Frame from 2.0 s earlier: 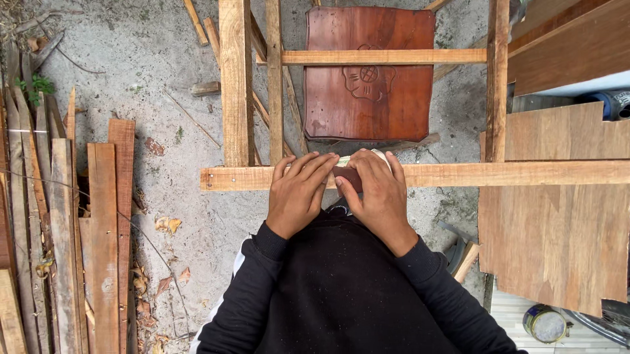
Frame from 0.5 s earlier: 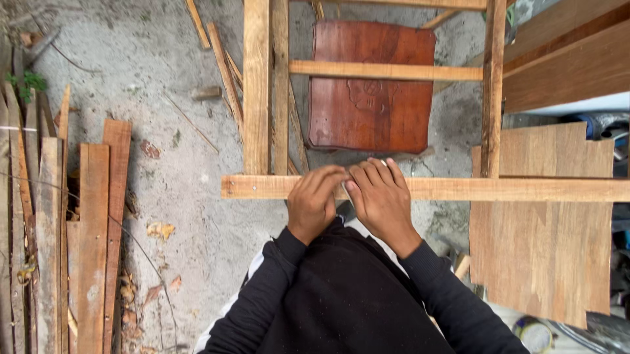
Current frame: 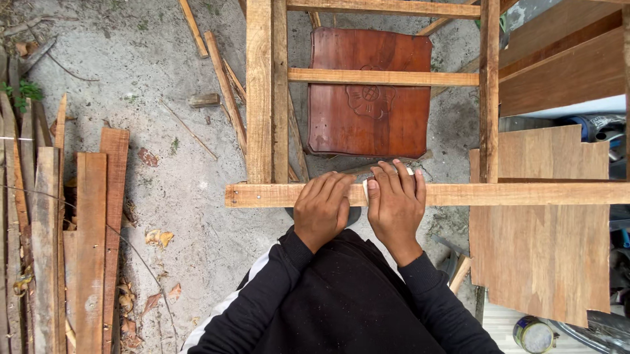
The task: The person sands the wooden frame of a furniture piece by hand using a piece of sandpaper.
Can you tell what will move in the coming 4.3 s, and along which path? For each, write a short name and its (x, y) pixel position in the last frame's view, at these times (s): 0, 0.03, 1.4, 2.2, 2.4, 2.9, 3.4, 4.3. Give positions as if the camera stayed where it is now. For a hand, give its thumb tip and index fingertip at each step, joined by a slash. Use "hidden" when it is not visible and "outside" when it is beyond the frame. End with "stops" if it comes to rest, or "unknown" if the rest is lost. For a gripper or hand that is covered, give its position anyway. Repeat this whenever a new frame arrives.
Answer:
folded reddish-brown sandpaper: (388, 187) (386, 187) hidden (484, 186) (481, 192) (494, 186) (495, 195) (532, 187)
left hand: (343, 194)/(348, 177) (344, 194)/(349, 178) (419, 184)/(422, 182) (423, 182)/(422, 176) (437, 190)/(433, 174) (454, 193)/(454, 168) (463, 192)/(460, 169) (472, 192)/(468, 171)
right hand: (370, 180)/(373, 169) (368, 181)/(371, 170) (454, 185)/(452, 162) (462, 180)/(470, 150) (468, 190)/(472, 158) (477, 176)/(482, 146) (489, 181)/(489, 152) (520, 167)/(505, 163)

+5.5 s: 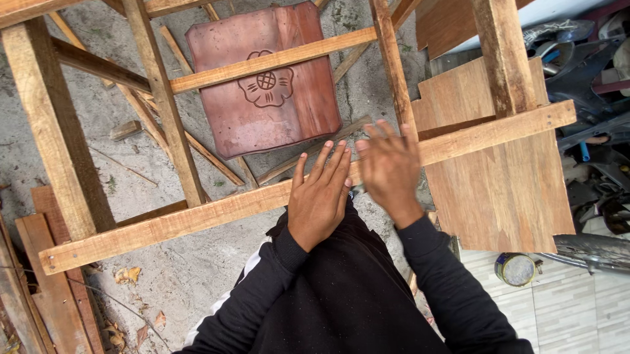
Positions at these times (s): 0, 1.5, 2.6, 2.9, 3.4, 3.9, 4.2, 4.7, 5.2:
folded reddish-brown sandpaper: (384, 157) (461, 133) (519, 115) (544, 108) (555, 103) (563, 94) (564, 95) (566, 97) (555, 103)
left hand: (348, 179)/(347, 150) (410, 156)/(408, 133) (442, 159)/(441, 125) (475, 141)/(468, 113) (493, 125)/(485, 102) (507, 130)/(497, 100) (527, 117)/(515, 90) (544, 93)/(515, 74) (547, 91)/(518, 76)
right hand: (354, 146)/(359, 146) (437, 126)/(442, 125) (488, 132)/(484, 102) (517, 122)/(508, 94) (524, 121)/(520, 92) (537, 102)/(535, 73) (541, 116)/(534, 85) (560, 124)/(539, 94) (543, 125)/(523, 105)

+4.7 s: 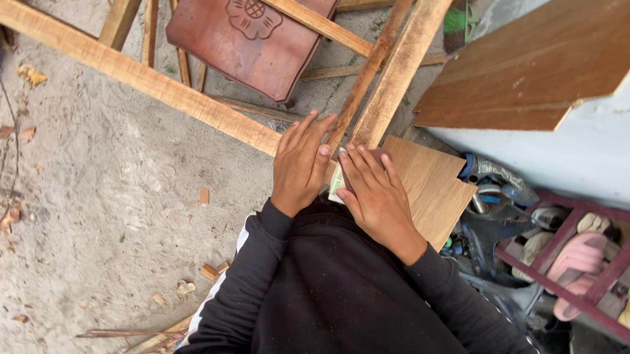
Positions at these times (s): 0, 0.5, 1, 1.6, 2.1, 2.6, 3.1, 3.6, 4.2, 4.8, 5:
folded reddish-brown sandpaper: (358, 173) (353, 174) (356, 144) (372, 113) (369, 121) (371, 128) (398, 73) (399, 61) (408, 66) (407, 67) (401, 35)
left hand: (327, 144)/(331, 115) (321, 139)/(329, 118) (317, 129)/(322, 115) (346, 138)/(334, 121) (344, 134)/(339, 124) (341, 131)/(335, 121) (393, 108)/(358, 96) (380, 90)/(354, 85) (379, 91)/(352, 87) (377, 100)/(348, 92) (372, 98)/(349, 87)
right hand: (338, 191)/(343, 153) (332, 183)/(332, 155) (343, 141)/(331, 125) (351, 109)/(345, 99) (346, 118)/(342, 114) (353, 130)/(344, 120) (375, 82)/(365, 74) (402, 80)/(380, 63) (423, 100)/(376, 69) (410, 78)/(378, 80) (398, 37)/(383, 46)

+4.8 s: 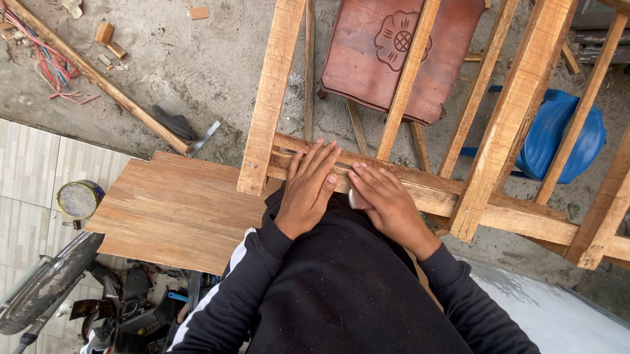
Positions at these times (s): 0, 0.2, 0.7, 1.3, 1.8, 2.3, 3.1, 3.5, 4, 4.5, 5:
folded reddish-brown sandpaper: (368, 195) (394, 181) (375, 191) (391, 189) (381, 189) (367, 194) (351, 182) (346, 181) (350, 184) (357, 189) (374, 184)
left hand: (334, 176)/(337, 147) (335, 170)/(341, 147) (356, 177)/(358, 156) (355, 177)/(356, 157) (356, 178)/(359, 156) (347, 179)/(355, 153) (331, 175)/(327, 145) (315, 184)/(313, 140) (307, 164)/(318, 132) (334, 169)/(341, 140) (355, 187)/(355, 158)
right hand: (360, 200)/(352, 172) (391, 179)/(382, 169) (350, 205)/(371, 157) (372, 198)/(380, 162) (360, 206)/(368, 162) (351, 217)/(352, 172) (331, 209)/(335, 160) (328, 211)/(329, 161) (334, 209)/(329, 162) (347, 221)/(342, 173) (353, 212)/(362, 157)

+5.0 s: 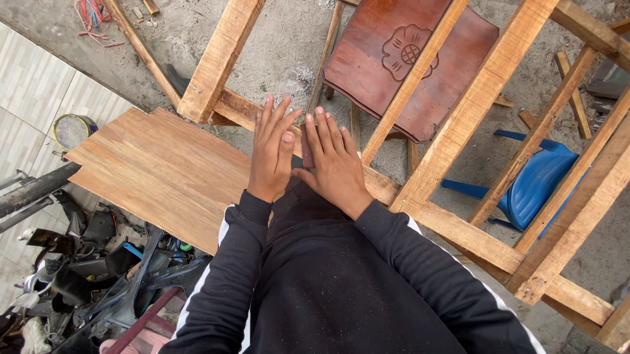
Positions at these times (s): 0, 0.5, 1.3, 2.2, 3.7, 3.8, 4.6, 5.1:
folded reddish-brown sandpaper: (319, 149) (301, 156) (269, 127) (296, 148) (278, 137) (284, 135) (282, 139) (282, 134)
left hand: (287, 133)/(300, 111) (258, 138)/(276, 113) (235, 124)/(244, 82) (248, 117)/(262, 86) (258, 115)/(270, 89) (260, 113)/(268, 84) (264, 120)/(273, 93) (258, 114)/(262, 82)
right hand: (293, 175)/(310, 116) (289, 190)/(283, 137) (246, 139)/(240, 89) (275, 177)/(283, 119) (263, 143)/(263, 93) (270, 147)/(274, 97) (269, 147)/(267, 106) (268, 146)/(269, 102)

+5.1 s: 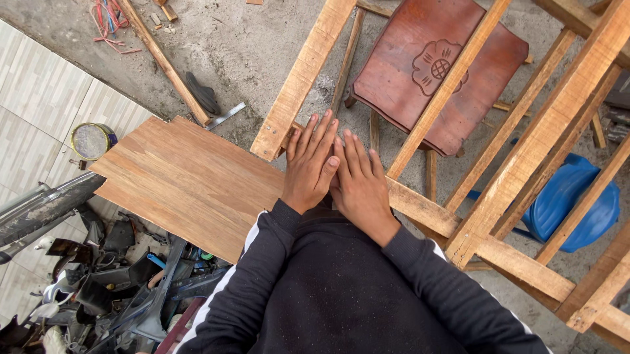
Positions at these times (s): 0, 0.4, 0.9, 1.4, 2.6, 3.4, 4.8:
folded reddish-brown sandpaper: (348, 169) (341, 162) (366, 175) (397, 186) (414, 209) (398, 196) (385, 186)
left hand: (335, 156)/(334, 121) (331, 159)/(330, 120) (339, 155)/(337, 122) (377, 181)/(381, 152) (377, 180)/(388, 161) (373, 177)/(383, 156) (369, 174)/(370, 144)
right hand: (332, 180)/(338, 139) (324, 173)/(331, 132) (354, 189)/(366, 148) (372, 202)/(399, 158) (374, 227)/(420, 184) (371, 204)/(391, 166) (359, 202)/(375, 159)

